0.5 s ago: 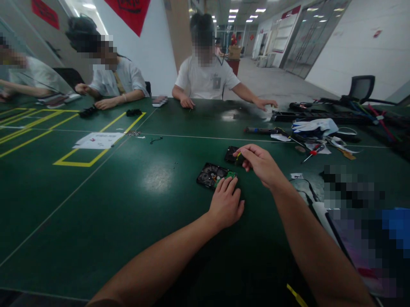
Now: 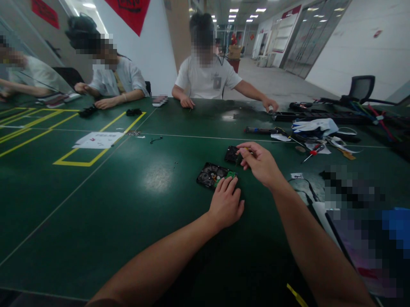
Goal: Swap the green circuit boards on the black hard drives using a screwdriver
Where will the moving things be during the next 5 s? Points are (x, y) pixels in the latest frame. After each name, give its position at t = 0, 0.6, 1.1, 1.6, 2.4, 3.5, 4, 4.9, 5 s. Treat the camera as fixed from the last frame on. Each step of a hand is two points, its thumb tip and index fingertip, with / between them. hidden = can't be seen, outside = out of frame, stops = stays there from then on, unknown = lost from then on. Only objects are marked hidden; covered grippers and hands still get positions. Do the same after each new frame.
small yellow and black screwdriver: (239, 159) (243, 154) (243, 153) (240, 154) (224, 155) (226, 157) (223, 155) (222, 157) (222, 158)
black hard drive with green circuit board: (215, 177) (215, 177) (216, 178) (221, 181) (223, 194) stops
left hand: (244, 202)/(241, 193) (244, 202)/(240, 193) (238, 193)/(238, 184) (233, 184)/(225, 170) (231, 154)/(231, 152) (227, 151)/(231, 149) (226, 145)/(226, 148) (226, 148)/(225, 149) (227, 149)/(225, 150)
right hand: (239, 152)/(236, 149) (237, 157)/(236, 150) (237, 158)/(236, 148) (236, 158)/(233, 150) (227, 163)/(226, 149) (235, 184)/(237, 178) stops

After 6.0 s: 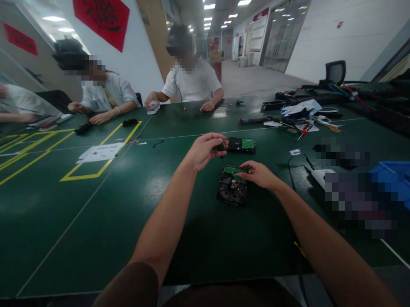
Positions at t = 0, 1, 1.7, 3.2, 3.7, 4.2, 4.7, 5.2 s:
left hand: (224, 140)/(224, 139) (226, 138)/(224, 139) (225, 137)/(226, 139) (231, 140)/(232, 141) (230, 140)/(229, 142) (225, 140)/(227, 138) (233, 142)/(234, 143) (228, 137)/(228, 140)

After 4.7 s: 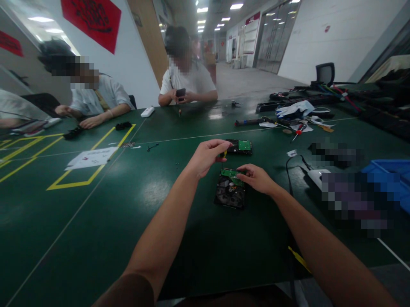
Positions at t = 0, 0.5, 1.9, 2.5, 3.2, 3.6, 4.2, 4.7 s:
left hand: (229, 145)/(231, 147) (224, 141)/(224, 144) (220, 145)/(224, 144) (221, 145)/(225, 144) (222, 144)/(226, 145) stops

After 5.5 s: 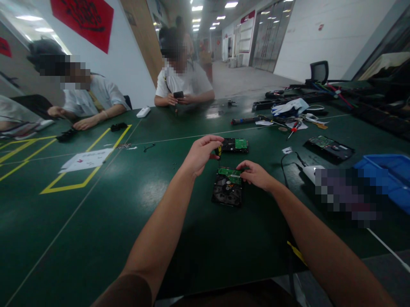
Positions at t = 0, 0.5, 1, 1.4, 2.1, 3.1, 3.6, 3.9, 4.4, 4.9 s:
small yellow and black screwdriver: (219, 153) (218, 153) (217, 153) (217, 152) (216, 150) (209, 149) (209, 147) (212, 148) stops
black hard drive with green circuit board: (228, 187) (227, 187) (227, 187) (227, 187) (231, 183) (232, 178) stops
left hand: (221, 144)/(223, 142) (222, 144)/(224, 145) (222, 145)/(227, 145) (219, 143)/(224, 143) (217, 141)/(221, 142) (207, 138)/(205, 138) (207, 138)/(209, 135) (213, 136)/(213, 138) stops
right hand: (240, 176)/(237, 170) (240, 175)/(237, 169) (239, 177)/(234, 168) (238, 177)/(233, 170) (235, 188)/(233, 171) (238, 199)/(233, 167) unknown

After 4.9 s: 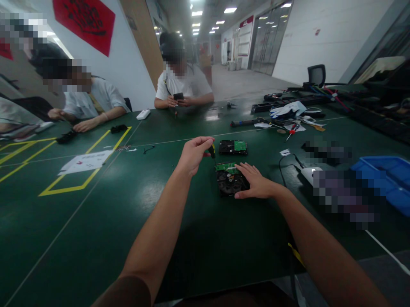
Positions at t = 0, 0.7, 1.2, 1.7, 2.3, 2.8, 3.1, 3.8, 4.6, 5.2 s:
right hand: (236, 197)/(235, 164) (237, 197)/(235, 164) (236, 197)/(235, 165) (241, 190)/(237, 164) (224, 194)/(225, 168) stops

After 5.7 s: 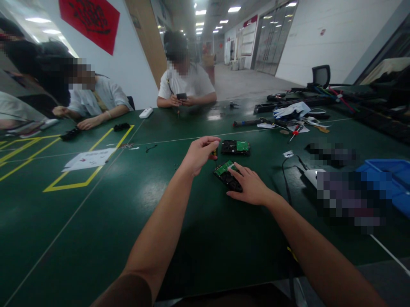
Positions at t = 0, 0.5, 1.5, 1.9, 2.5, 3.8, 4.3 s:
left hand: (219, 143)/(221, 142) (215, 141)/(218, 142) (218, 144)/(220, 143) (217, 144)/(218, 142) (214, 144)/(220, 144) (224, 146)/(226, 147) (222, 145)/(225, 149)

